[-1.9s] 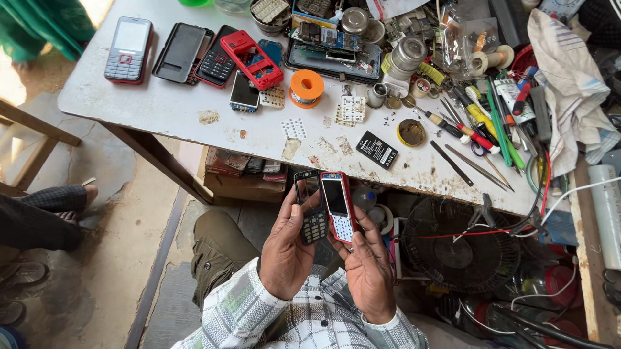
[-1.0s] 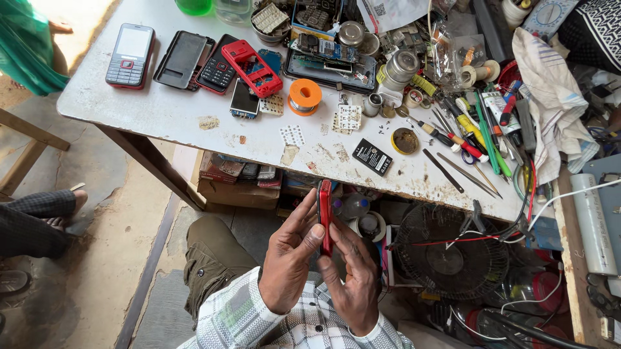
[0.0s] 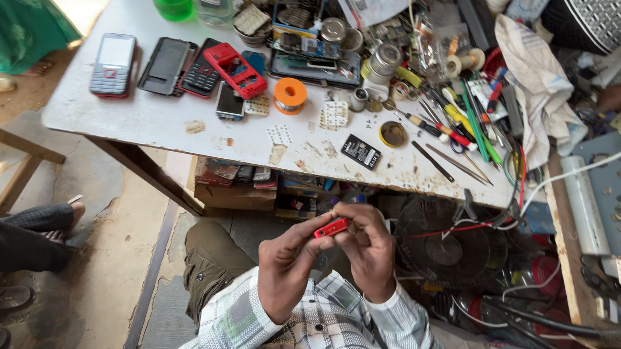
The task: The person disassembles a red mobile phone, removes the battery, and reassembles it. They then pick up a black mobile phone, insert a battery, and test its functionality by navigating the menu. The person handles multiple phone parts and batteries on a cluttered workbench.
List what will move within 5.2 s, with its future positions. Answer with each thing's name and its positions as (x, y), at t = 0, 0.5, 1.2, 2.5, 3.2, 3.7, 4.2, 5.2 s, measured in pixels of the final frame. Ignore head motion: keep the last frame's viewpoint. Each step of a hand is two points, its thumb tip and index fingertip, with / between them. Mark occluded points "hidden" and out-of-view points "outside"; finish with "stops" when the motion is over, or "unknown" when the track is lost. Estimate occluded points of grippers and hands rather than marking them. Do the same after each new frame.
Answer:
red keypad phone body: (331, 228) (325, 230) (324, 203) (332, 201) (321, 193) (317, 196) (297, 210) (317, 214)
black phone front cover with keypad: hidden hidden hidden (333, 196) hidden hidden hidden (311, 213)
left hand: (325, 240)/(325, 215) (314, 237)/(320, 218) (281, 219)/(288, 194) (330, 219)/(327, 185) (324, 205)/(324, 184) (323, 200)/(319, 190) (310, 221)/(304, 209) (304, 209)/(325, 206)
right hand: (336, 238)/(338, 209) (341, 232)/(346, 211) (357, 204)/(367, 186) (348, 219)/(349, 214) (351, 213)/(352, 194) (337, 218)/(341, 197) (325, 229)/(329, 208) (322, 224)/(341, 180)

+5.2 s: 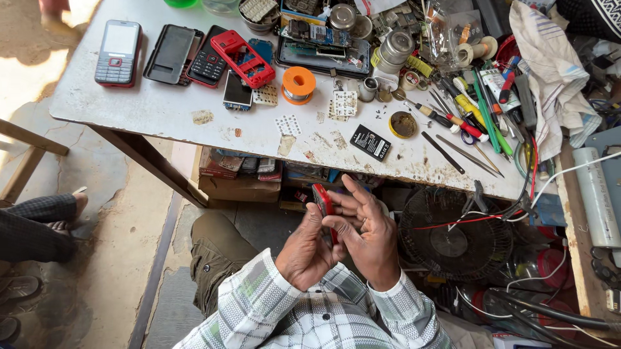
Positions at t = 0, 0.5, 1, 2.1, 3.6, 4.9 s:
red keypad phone body: (325, 211) (336, 212) (336, 212) (312, 216) (309, 216) (354, 99)
black phone front cover with keypad: (319, 210) (336, 220) hidden hidden hidden (353, 101)
black phone battery: (371, 142) (371, 142) (371, 142) (377, 215) (307, 228) hidden
left hand: (312, 206)/(332, 203) (322, 225)/(305, 179) (310, 210)/(321, 192) (283, 190)/(323, 170) (284, 190)/(321, 173) (344, 108)/(328, 49)
right hand: (331, 221)/(350, 177) (344, 232)/(348, 208) (342, 226)/(343, 211) (389, 206)/(389, 196) (299, 257)/(302, 206) (363, 121)/(361, 97)

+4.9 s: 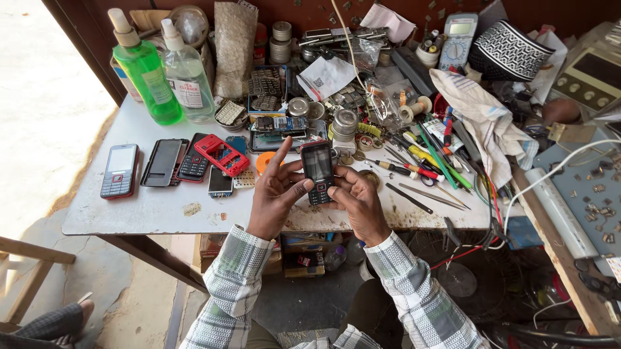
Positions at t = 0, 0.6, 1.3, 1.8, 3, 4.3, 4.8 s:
red keypad phone body: (318, 173) (321, 173) (321, 173) (320, 172) (333, 169) stops
black phone front cover with keypad: (318, 174) (322, 173) (321, 174) (320, 173) (333, 168) stops
grey and red keypad phone: (119, 171) (119, 171) (119, 171) (119, 171) (119, 171) (160, 145) (169, 148)
left hand: (310, 183)/(288, 139) (313, 184)/(300, 146) (312, 185)/(305, 151) (311, 183)/(303, 149) (242, 170)/(229, 144) (172, 165)/(148, 144) (179, 167)/(160, 140)

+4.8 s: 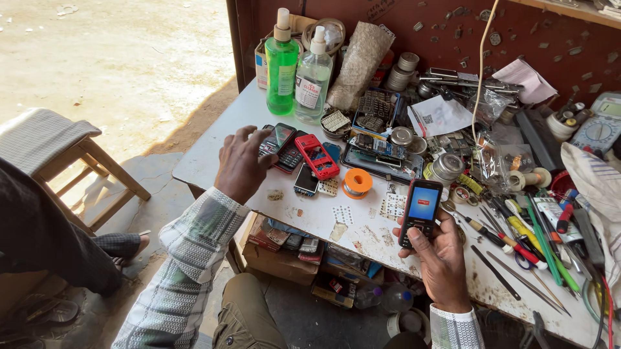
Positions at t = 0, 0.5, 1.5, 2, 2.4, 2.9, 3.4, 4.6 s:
left hand: (274, 159)/(269, 131) (263, 172)/(242, 125) (300, 168)/(297, 144) (403, 215)/(408, 192) stops
right hand: (412, 230)/(420, 207) (412, 228)/(419, 206) (413, 233)/(424, 207) (412, 238)/(428, 204) (409, 241)/(428, 204) (414, 241)/(427, 204) (416, 238)/(426, 204) (408, 243)/(430, 203)

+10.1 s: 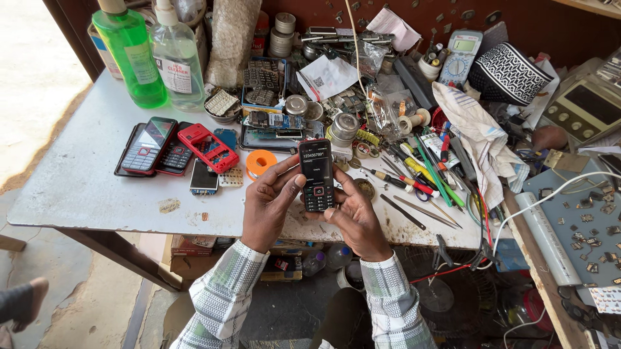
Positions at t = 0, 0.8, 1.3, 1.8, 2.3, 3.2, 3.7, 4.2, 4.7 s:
right hand: (327, 210)/(329, 163) (320, 210)/(329, 162) (323, 209)/(330, 161) (323, 208)/(330, 162) (323, 208)/(330, 163) (331, 202)/(329, 167) (332, 197)/(325, 179) stops

